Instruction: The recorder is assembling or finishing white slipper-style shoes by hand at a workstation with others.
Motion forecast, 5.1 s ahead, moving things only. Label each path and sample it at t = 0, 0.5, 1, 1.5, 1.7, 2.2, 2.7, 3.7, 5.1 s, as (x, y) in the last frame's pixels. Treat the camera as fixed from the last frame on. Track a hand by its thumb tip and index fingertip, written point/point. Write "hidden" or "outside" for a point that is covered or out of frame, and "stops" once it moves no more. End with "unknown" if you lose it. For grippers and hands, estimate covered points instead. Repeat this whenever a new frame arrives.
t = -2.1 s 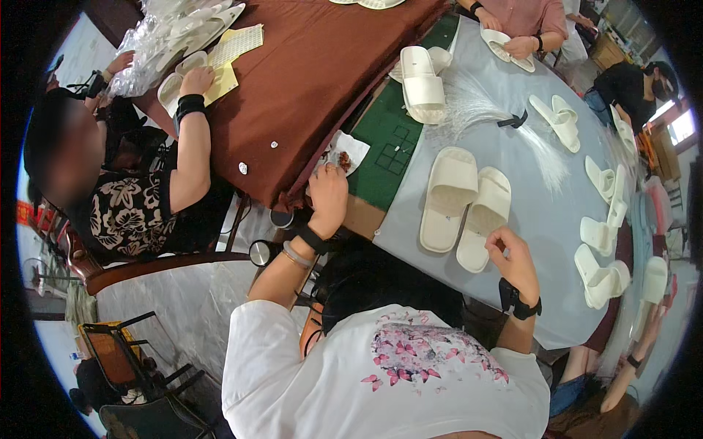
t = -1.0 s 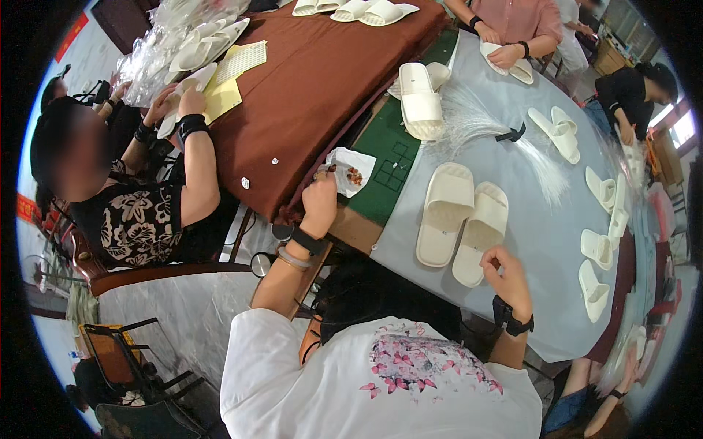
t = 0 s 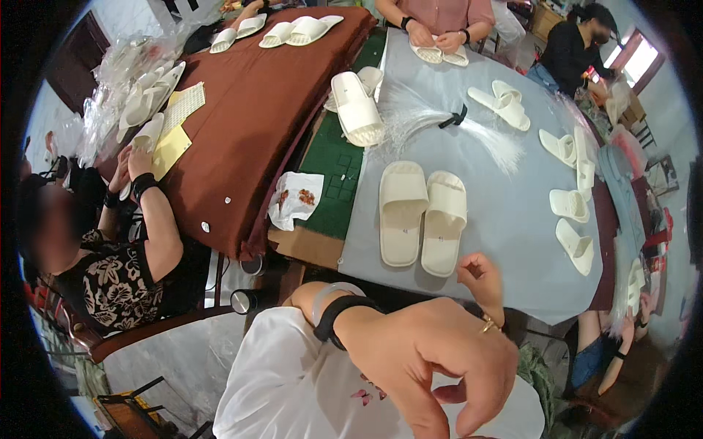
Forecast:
thin clear plastic tie: hidden hidden hidden hidden hidden (398, 174) (435, 145) (421, 179) (453, 190)
left hand: outside (422, 241)/(425, 244) (347, 225)/(322, 212) (401, 233)/(408, 220) (399, 231)/(407, 221) (407, 218)/(406, 211) (347, 210)/(343, 203) (285, 204)/(282, 192) (452, 178)/(447, 177)
right hand: (458, 269)/(462, 267) (424, 301)/(421, 296) (502, 327)/(503, 330) (503, 232)/(497, 232) (475, 195)/(465, 190) (395, 176)/(405, 178) (436, 148)/(435, 142) (427, 180)/(424, 175) (457, 232)/(447, 225)

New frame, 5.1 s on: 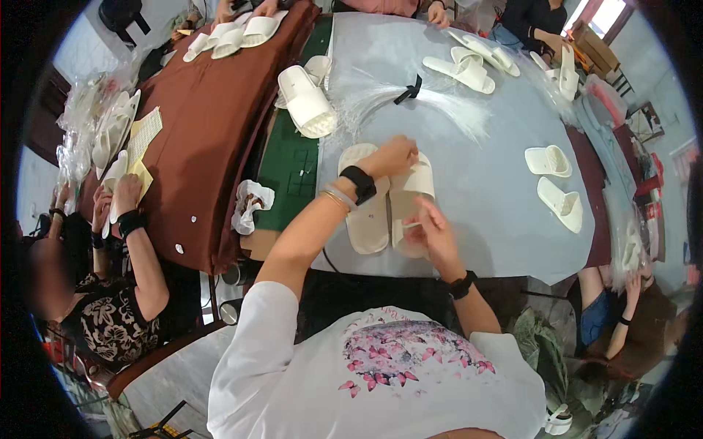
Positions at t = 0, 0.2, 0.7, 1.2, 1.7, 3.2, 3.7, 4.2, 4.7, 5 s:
thin clear plastic tie: (417, 165) (417, 185) (417, 187) (409, 160) (387, 153) (401, 155) stops
left hand: (415, 153)/(411, 152) (420, 185)/(410, 182) (415, 200)/(417, 194) (414, 164)/(412, 160) (363, 140)/(372, 138) (392, 161)/(395, 158) (395, 164)/(397, 163) stops
right hand: (427, 209)/(417, 202) (419, 208)/(410, 208) (416, 209)/(411, 204) (430, 215)/(423, 210) (416, 155)/(409, 154) (413, 158)/(406, 154) stops

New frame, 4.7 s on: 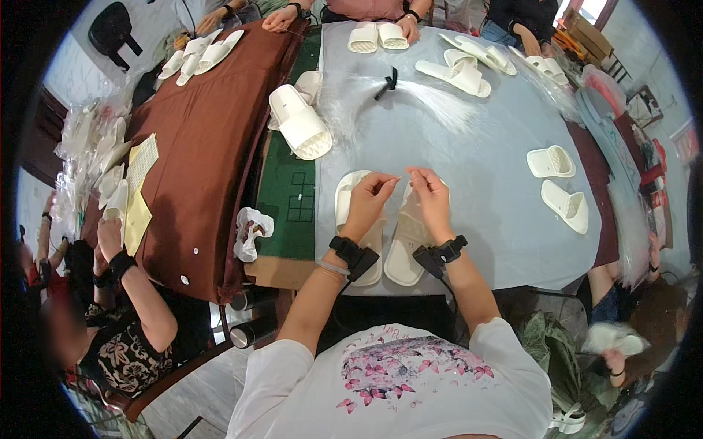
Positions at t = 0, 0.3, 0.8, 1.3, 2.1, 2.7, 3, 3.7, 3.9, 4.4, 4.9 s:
white slide slipper: (361, 229) (361, 229) (361, 229) (361, 229) (361, 229) (361, 229) (361, 229) (361, 229) (361, 229) (385, 230) (518, 160)
white slide slipper: (413, 230) (413, 230) (413, 230) (413, 230) (413, 230) (413, 230) (413, 230) (413, 230) (413, 230) (420, 231) (524, 200)
thin clear plastic tie: (403, 173) (402, 175) (399, 177) (402, 177) (400, 175) (402, 176) (405, 176) (397, 179) (396, 180) (427, 177) hidden
left hand: (393, 182)/(395, 181) (393, 182)/(395, 182) (395, 183)/(396, 182) (394, 184)/(396, 182) (392, 183)/(393, 182) (394, 183)/(396, 182) (396, 183)/(396, 183) (394, 184)/(395, 182) (393, 185)/(393, 184) (407, 193)/(408, 177) outside
right hand: (413, 177)/(407, 174) (409, 178)/(404, 175) (407, 179)/(402, 177) (409, 179)/(404, 178) (409, 179)/(404, 177) (412, 178)/(406, 176) (413, 177)/(407, 175) (404, 181)/(401, 178) (400, 183)/(398, 180) (445, 162)/(436, 159) (575, 164)/(584, 160)

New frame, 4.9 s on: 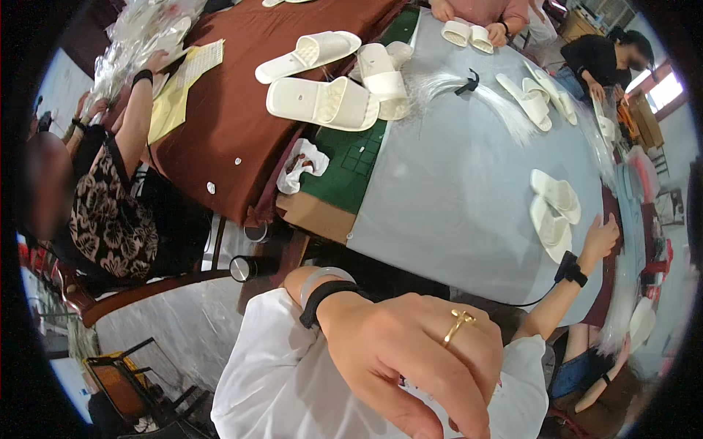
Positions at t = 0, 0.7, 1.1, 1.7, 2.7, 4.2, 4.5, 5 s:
white slide slipper: (557, 195) (557, 195) (557, 195) (557, 195) (557, 195) (573, 213) (580, 240) (582, 240)
white slide slipper: (550, 229) (550, 229) (550, 229) (550, 229) (550, 229) (581, 261) (586, 284) (585, 279)
white slide slipper: (323, 103) (314, 105) (391, 51) (598, 218) (605, 272) stops
white slide slipper: (309, 56) (309, 56) (324, 76) hidden (605, 235) stops
white slide slipper: hidden hidden (296, 46) (291, 48) (449, 220) (469, 238) stops
white slide slipper: hidden hidden (345, 28) (345, 28) (405, 187) (426, 190) (437, 188) (434, 190)
white tissue with snacks: (301, 165) (310, 158) (315, 153) (303, 161) stops
left hand: outside/(462, 433) (298, 170)/(296, 164) (307, 166)/(305, 165) (329, 54)/(305, 29) (466, 261)/(470, 214) (411, 255)/(421, 224) (435, 251)/(445, 229) (440, 427)/(484, 411)
right hand: (604, 218)/(612, 218) (336, 110)/(374, 90) (444, 63)/(479, 41) (593, 217)/(611, 223) (507, 203)/(505, 189) (555, 221)/(572, 221) (562, 253)/(576, 245) (506, 247)/(520, 232)

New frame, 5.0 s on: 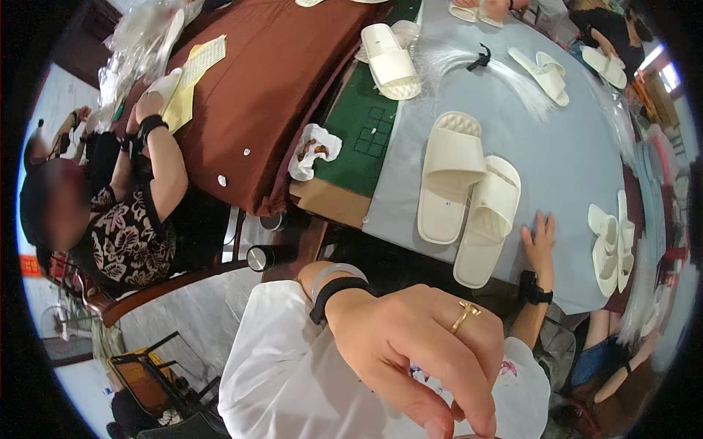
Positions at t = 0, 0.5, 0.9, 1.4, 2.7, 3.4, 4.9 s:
white slide slipper: (451, 176) (451, 176) (451, 176) (451, 176) (451, 176) (440, 173) (439, 183)
thin clear plastic tie: hidden hidden hidden (388, 103) (455, 200) (455, 138) (505, 182)
left hand: (433, 438)/(478, 426) (413, 281)/(416, 268) (317, 155)/(310, 149) (372, 142)/(368, 141) (440, 188)/(446, 191) (454, 169)/(461, 168) (503, 187)/(499, 181)
right hand: (525, 229)/(539, 213) (527, 230)/(543, 212) (531, 197)/(533, 185) (398, 114)/(395, 116) (556, 222)/(544, 217) (456, 134)/(455, 138) (491, 221)/(485, 215)

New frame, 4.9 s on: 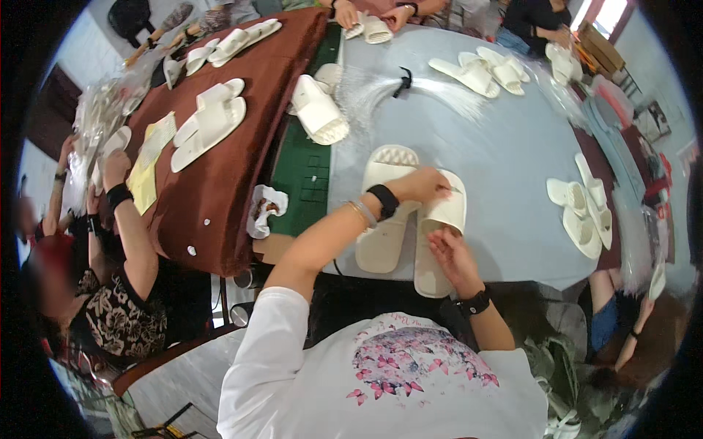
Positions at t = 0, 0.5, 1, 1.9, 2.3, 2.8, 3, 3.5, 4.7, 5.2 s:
thin clear plastic tie: (451, 190) (449, 196) (449, 199) (451, 192) (450, 194) (450, 185) (451, 167) (451, 170) (451, 170) (449, 178)
right hand: (448, 230)/(441, 227) (443, 225)/(443, 214) (440, 231)/(443, 210) (459, 240)/(445, 221) (452, 230)/(445, 215) (483, 291)/(467, 289) (466, 359)/(465, 353) (463, 355)/(463, 346) (456, 358)/(456, 352) (463, 348)/(462, 344)

